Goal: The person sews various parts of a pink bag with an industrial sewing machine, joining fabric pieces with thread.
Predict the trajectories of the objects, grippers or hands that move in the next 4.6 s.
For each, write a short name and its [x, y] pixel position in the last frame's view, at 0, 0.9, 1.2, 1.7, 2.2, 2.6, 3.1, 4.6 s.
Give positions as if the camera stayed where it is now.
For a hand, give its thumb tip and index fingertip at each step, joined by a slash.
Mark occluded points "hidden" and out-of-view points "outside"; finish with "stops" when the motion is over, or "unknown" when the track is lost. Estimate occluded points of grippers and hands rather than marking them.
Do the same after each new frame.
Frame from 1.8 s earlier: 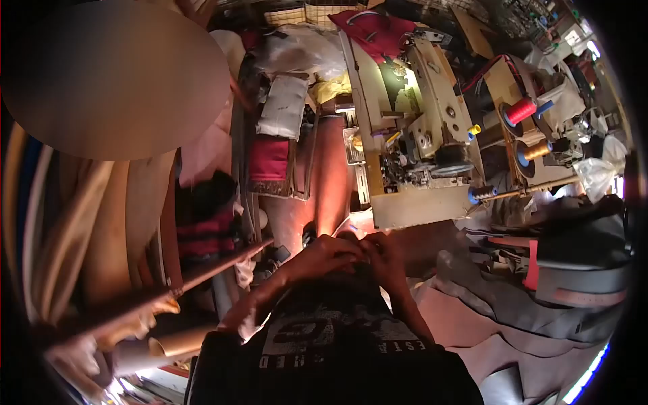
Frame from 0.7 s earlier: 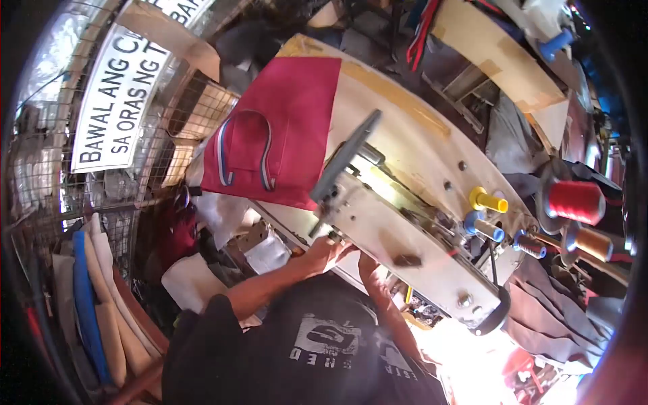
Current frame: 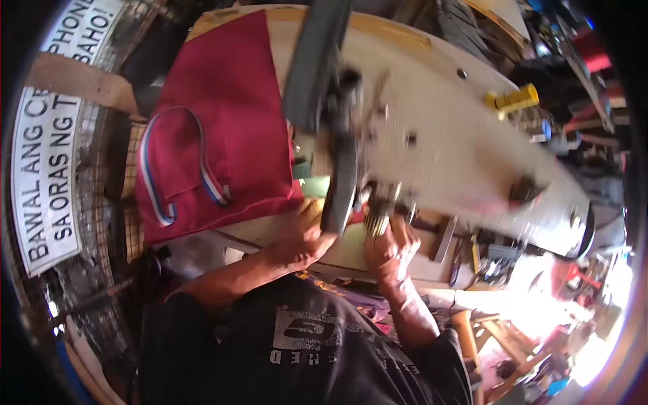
pink fabric bag with striped handle and zipper: [221, 132] [221, 132] [221, 132] [219, 126] [225, 151] [224, 186] [229, 179] [221, 178]
left hand: [328, 237]/[338, 218] [337, 229]/[356, 216] [336, 236]/[356, 223] [270, 175]/[298, 165] [272, 191]/[295, 194] [290, 208]/[307, 203] [304, 200]/[315, 195] [304, 195]/[306, 191]
right hand: [370, 214]/[374, 213] [368, 222]/[371, 209] [376, 226]/[372, 208] [364, 243]/[363, 232] [312, 224]/[328, 214] [317, 206]/[321, 200] [319, 212]/[323, 203] [318, 200]/[315, 199]

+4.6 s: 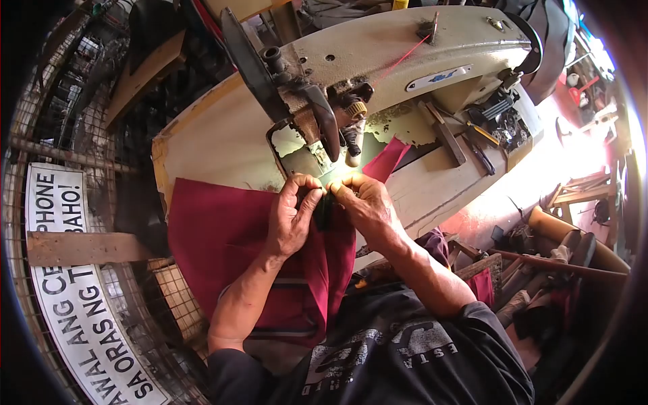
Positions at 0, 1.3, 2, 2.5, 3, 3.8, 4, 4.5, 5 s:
left hand: [319, 191]/[318, 187] [328, 194]/[331, 188] [327, 191]/[329, 185] [328, 192]/[329, 187] [329, 192]/[330, 185] [332, 195]/[331, 188] stops
right hand: [332, 187]/[331, 192] [347, 184]/[346, 180] [340, 184]/[333, 175] [339, 185]/[332, 178] [341, 189]/[331, 178] [341, 190]/[335, 179] [342, 191]/[335, 179] [341, 191]/[334, 181] [343, 193]/[338, 185]

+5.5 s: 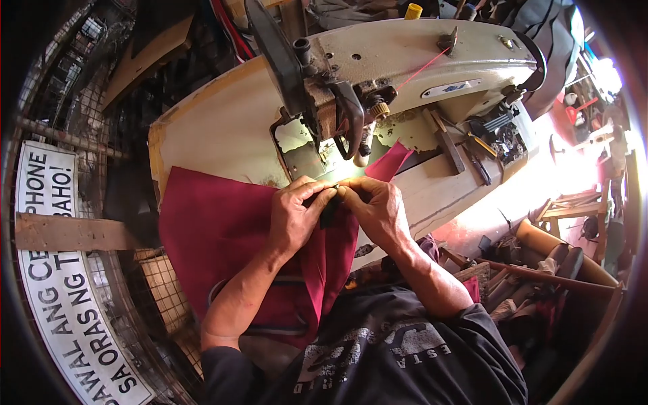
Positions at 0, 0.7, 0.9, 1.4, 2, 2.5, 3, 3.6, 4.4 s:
pink fabric bag with striped handle and zipper: [249, 243] [240, 241] [240, 242] [241, 243] [263, 255] [268, 254] stops
small metal zipper slider: [336, 188] [327, 193] [326, 190] [324, 198] [325, 207] [334, 193] [336, 192] stops
left hand: [332, 192]/[331, 183] [318, 189]/[324, 184] [317, 187]/[323, 183] [318, 189]/[319, 192] [321, 201]/[319, 198] [325, 187]/[322, 184] [326, 185]/[324, 187] [327, 190]/[332, 185] [327, 188]/[329, 181]
right hand: [341, 191]/[340, 185] [337, 196]/[334, 187] [331, 192]/[328, 184] [329, 195]/[336, 175] [332, 205]/[329, 188] [338, 190]/[337, 172] [341, 192]/[338, 172] [339, 192]/[338, 175] [339, 194]/[342, 180]

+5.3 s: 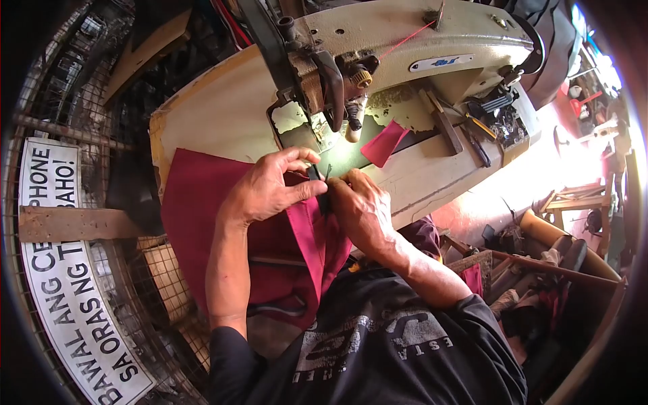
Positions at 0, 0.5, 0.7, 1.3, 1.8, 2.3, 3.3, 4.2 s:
pink fabric bag with striped handle and zipper: [259, 233] [255, 237] [248, 235] [249, 230] [255, 231] [252, 231] [245, 224] [245, 223]
left hand: [325, 190]/[314, 162] [310, 199]/[302, 174] [290, 177]/[291, 166] [297, 184]/[306, 173] [322, 175]/[318, 166] [328, 169]/[324, 161] [324, 165]/[320, 161] [330, 170]/[324, 165]
right hand: [332, 199]/[335, 189] [333, 183]/[342, 180] [335, 212]/[332, 189] [316, 250]/[311, 230] [314, 244]/[305, 224] [348, 165]/[346, 160] [341, 163]/[342, 152] [340, 168]/[347, 156]

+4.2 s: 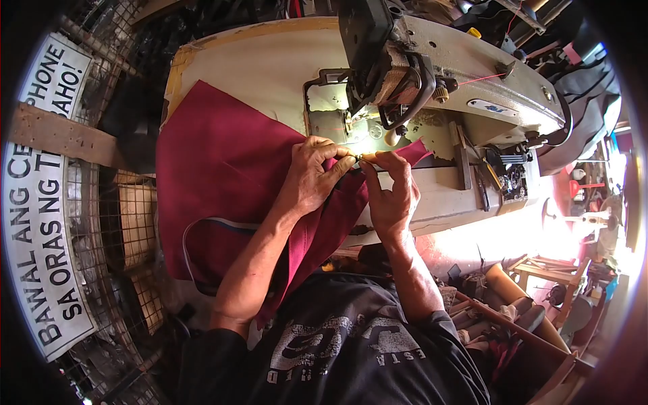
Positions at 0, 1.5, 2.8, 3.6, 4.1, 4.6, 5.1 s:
pink fabric bag with striped handle and zipper: [249, 188] [251, 185] [250, 190] [253, 196] [257, 195] stops
small metal zipper slider: [359, 160] [356, 160] [341, 159] [345, 161] [345, 164] [350, 160] [350, 160]
left hand: [354, 164]/[348, 157] [349, 161]/[347, 154] [335, 146]/[342, 145] [344, 150]/[342, 151] [347, 156]/[344, 153] [348, 152]/[343, 151] [350, 152]/[345, 151]
right hand: [364, 166]/[376, 156] [357, 168]/[373, 155] [355, 157]/[349, 154] [352, 159]/[368, 143] [352, 165]/[363, 144] [357, 158]/[368, 138] [357, 158]/[362, 135]

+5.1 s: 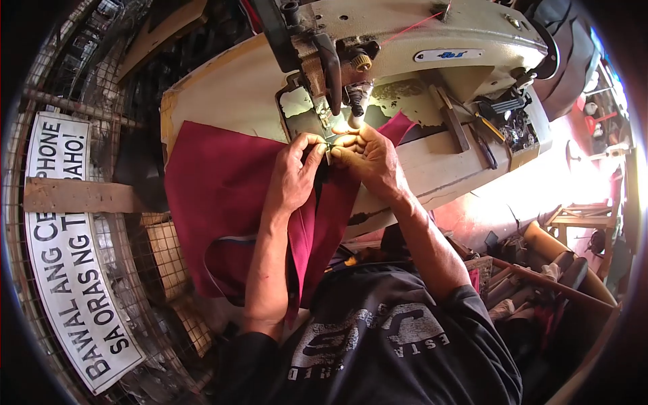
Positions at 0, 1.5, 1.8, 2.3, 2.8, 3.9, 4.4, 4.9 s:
right hand: [334, 149]/[336, 126] [336, 147]/[331, 135] [337, 147]/[331, 136] [336, 149]/[332, 136] [338, 149]/[332, 137] [338, 151]/[331, 139] [341, 154]/[351, 138] [335, 157]/[340, 149]

